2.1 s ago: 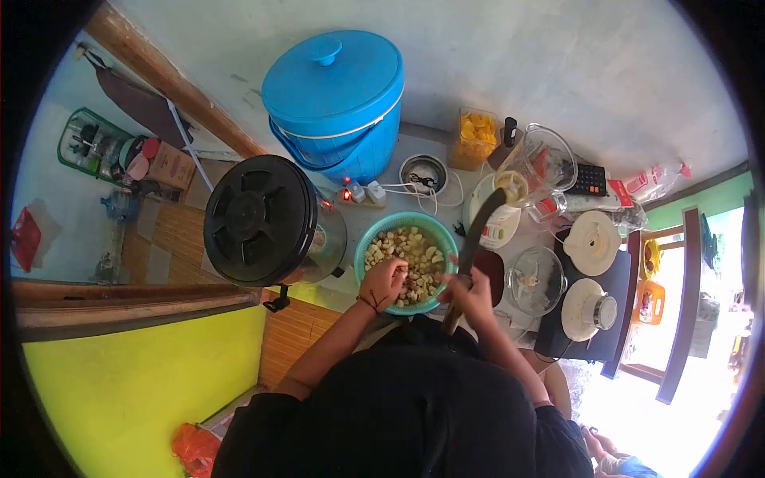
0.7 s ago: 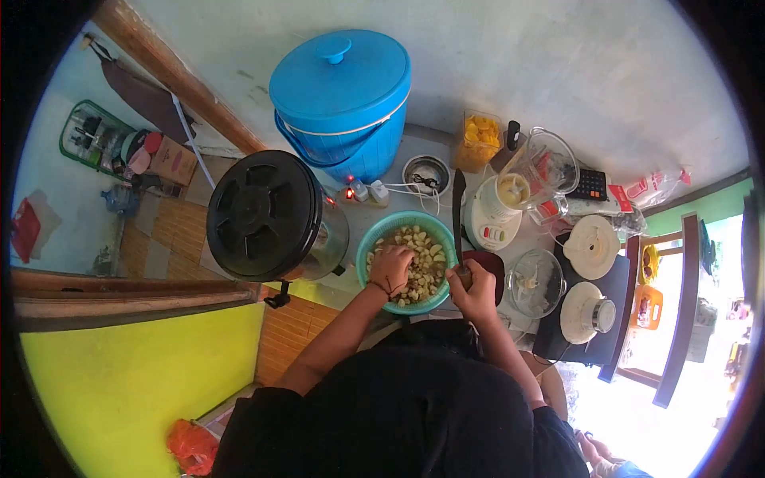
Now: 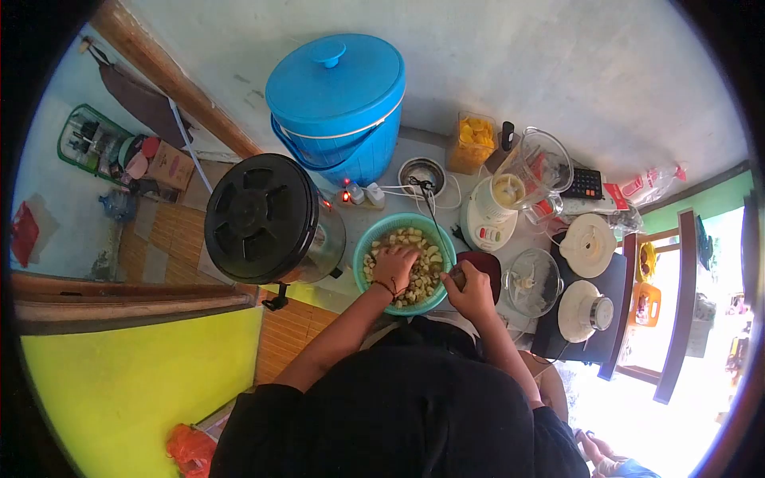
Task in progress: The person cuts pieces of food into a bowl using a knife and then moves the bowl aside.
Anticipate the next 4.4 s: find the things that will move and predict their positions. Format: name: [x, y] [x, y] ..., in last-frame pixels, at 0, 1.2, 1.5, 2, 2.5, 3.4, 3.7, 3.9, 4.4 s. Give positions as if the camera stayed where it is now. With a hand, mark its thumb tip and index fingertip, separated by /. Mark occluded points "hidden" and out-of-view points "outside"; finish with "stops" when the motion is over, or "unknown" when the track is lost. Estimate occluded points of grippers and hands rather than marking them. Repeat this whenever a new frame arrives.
long dark-bladed knife: [442, 241] [471, 255] [469, 263] [467, 255] [467, 255] [487, 259] [439, 249] stops
pale food chunk: hidden hidden hidden hidden [402, 262] [420, 260] hidden hidden hidden
left hand: [409, 263]/[415, 254] [406, 256]/[394, 244] [405, 260]/[398, 252] [401, 263]/[393, 255] [403, 269]/[403, 258] [414, 259]/[416, 253] [412, 269]/[420, 257] [413, 272]/[425, 259] [426, 272]/[426, 267]
right hand: [444, 275]/[458, 276] [470, 293]/[483, 284] [466, 297]/[478, 290] [437, 273]/[436, 263] [432, 268]/[431, 260] [469, 277]/[480, 256] [441, 276]/[450, 259] [443, 278]/[452, 261] [448, 274]/[444, 261]

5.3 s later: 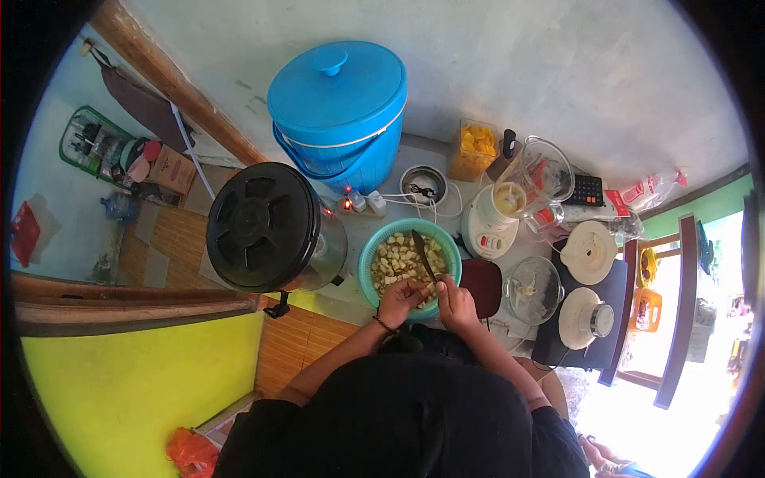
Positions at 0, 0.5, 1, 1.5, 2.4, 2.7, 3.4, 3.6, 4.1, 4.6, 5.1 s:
long dark-bladed knife: [428, 266] [414, 255] [417, 256] [414, 269] [415, 264] [421, 264] [411, 265] [411, 265] [421, 270] [446, 251] [449, 249]
pale food chunk: [430, 287] [421, 285] [411, 277] [415, 278] [413, 287] [417, 286] [417, 281] [416, 279] [419, 288] hidden hidden
left hand: [425, 290]/[426, 288] [421, 292]/[420, 280] [405, 279]/[410, 276] [408, 280]/[411, 277] [411, 286]/[414, 287] [408, 283]/[414, 282] [410, 279]/[409, 273] [410, 282]/[410, 275] [416, 289]/[415, 288] [417, 271]/[423, 263] [428, 271]/[427, 264]
right hand: [440, 284]/[440, 282] [427, 275]/[433, 278] [431, 276]/[431, 280] [424, 287]/[421, 269] [428, 276]/[427, 283] [435, 274]/[429, 289] [427, 285]/[423, 268] [427, 286]/[422, 269] [422, 287]/[424, 278] [453, 269]/[451, 261] [456, 269]/[454, 264]

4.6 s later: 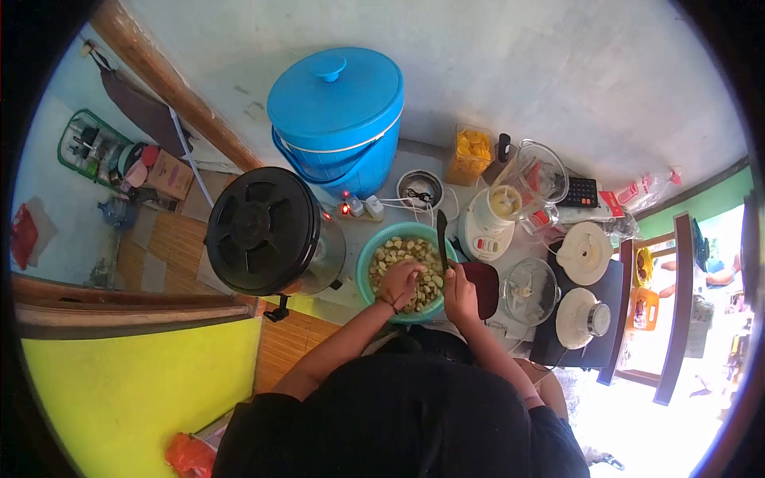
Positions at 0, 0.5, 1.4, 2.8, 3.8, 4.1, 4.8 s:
long dark-bladed knife: [443, 253] [446, 251] [419, 265] [410, 266] [439, 253] [427, 259] [421, 261]
left hand: [415, 274]/[421, 266] [425, 274]/[425, 267] [418, 281]/[417, 279] [419, 287]/[418, 287] [431, 291]/[432, 282] [424, 278]/[422, 274] [420, 283]/[423, 281]
right hand: [451, 271]/[449, 264] [454, 271]/[452, 267] [434, 285]/[429, 269] [425, 286]/[428, 284] [445, 273]/[442, 271] [441, 279]/[438, 267] [433, 279]/[436, 275]

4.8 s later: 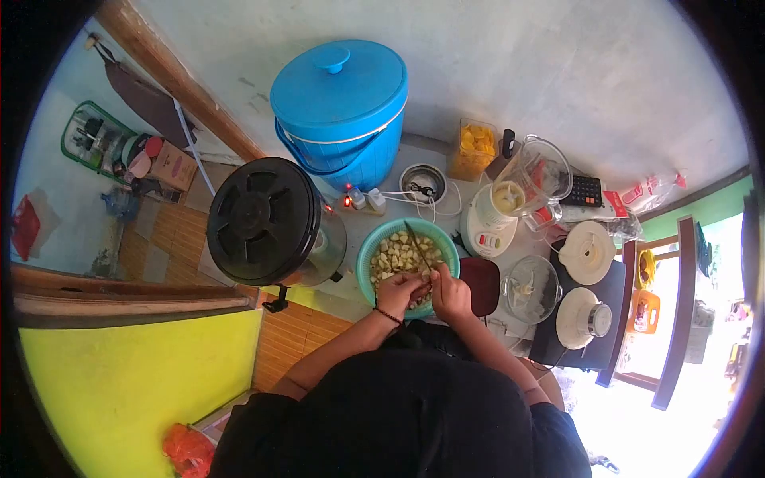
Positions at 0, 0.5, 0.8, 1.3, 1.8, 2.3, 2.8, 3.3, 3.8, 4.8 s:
long dark-bladed knife: [422, 255] [417, 257] [417, 256] [421, 250] [409, 260] [422, 253] [446, 249] [447, 247] [445, 247] [419, 258]
left hand: [420, 277]/[423, 275] [417, 274]/[418, 272] [418, 278]/[420, 277] [414, 276]/[416, 276] [412, 275]/[414, 272] [414, 288]/[411, 280] [421, 299]/[419, 267] [418, 274]/[419, 262] [412, 289]/[421, 277] [417, 275]/[417, 272]
right hand: [434, 274]/[437, 269] [432, 277]/[428, 260] [431, 276]/[431, 265] [432, 272]/[431, 263] [428, 281]/[422, 263] [433, 273]/[436, 269] [454, 260]/[450, 265] [454, 259]/[450, 269] [453, 261]/[449, 268] [434, 277]/[428, 259]

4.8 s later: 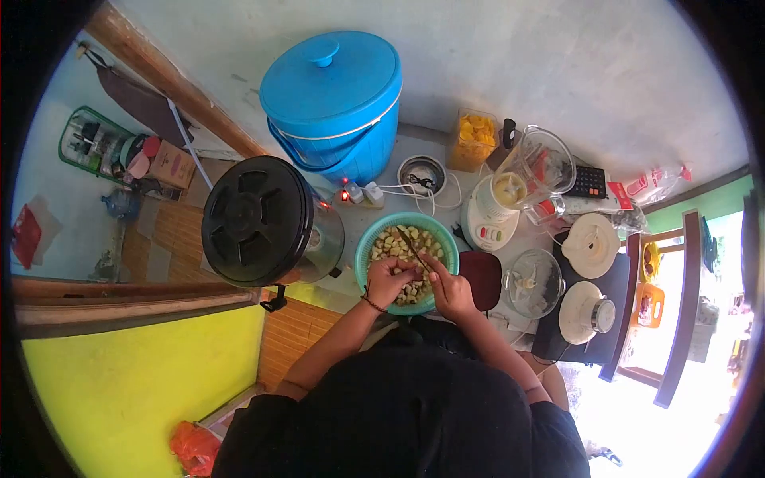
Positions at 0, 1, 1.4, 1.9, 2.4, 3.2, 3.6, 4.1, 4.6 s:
long dark-bladed knife: [417, 255] [435, 246] [437, 245] [434, 247] [418, 252] [407, 258] [423, 248] [427, 247] [411, 256]
pale food chunk: hidden hidden hidden hidden [418, 269] [421, 284] hidden hidden hidden
left hand: [416, 271]/[415, 268] [416, 276]/[419, 271] [408, 278]/[409, 274] [422, 280]/[427, 269] [414, 271]/[416, 262] [419, 286]/[418, 286] [419, 279]/[414, 258] [425, 269]/[423, 263] [414, 273]/[413, 266]
right hand: [433, 274]/[426, 255] [443, 264]/[442, 256] [445, 264]/[443, 258] [445, 267]/[442, 263] [431, 275]/[429, 259] [426, 280]/[431, 276] [435, 271]/[439, 263] [438, 270]/[444, 262] [428, 278]/[425, 260]

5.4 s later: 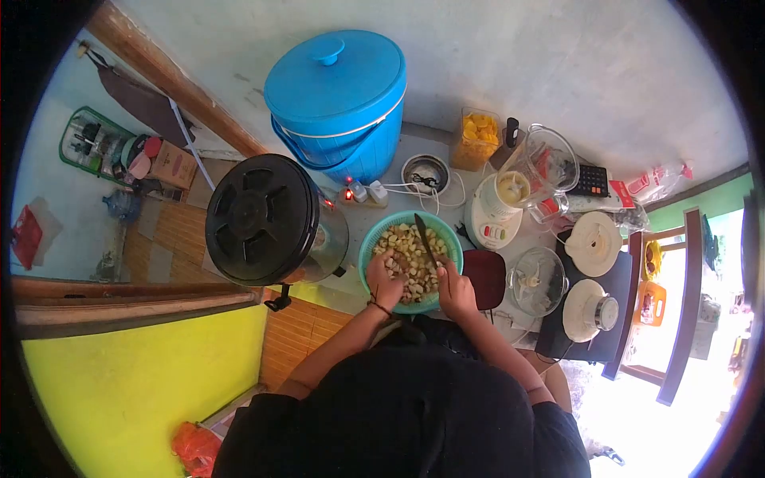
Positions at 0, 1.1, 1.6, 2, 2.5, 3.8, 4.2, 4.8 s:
long dark-bladed knife: [428, 249] [443, 244] [444, 242] [444, 242] [445, 242] [423, 252] [420, 252] [453, 240]
left hand: [402, 268]/[395, 257] [405, 259]/[410, 262] [385, 233]/[401, 240] [413, 229]/[415, 240] [425, 256]/[426, 242] [421, 269]/[422, 267] [428, 281]/[428, 279] [416, 284]/[422, 267]
right hand: [441, 270]/[441, 260] [453, 262]/[449, 261] [452, 258]/[448, 257] [452, 259]/[447, 259] [453, 258]/[448, 259] [437, 273]/[433, 257] [435, 276]/[437, 269] [460, 258]/[457, 251]

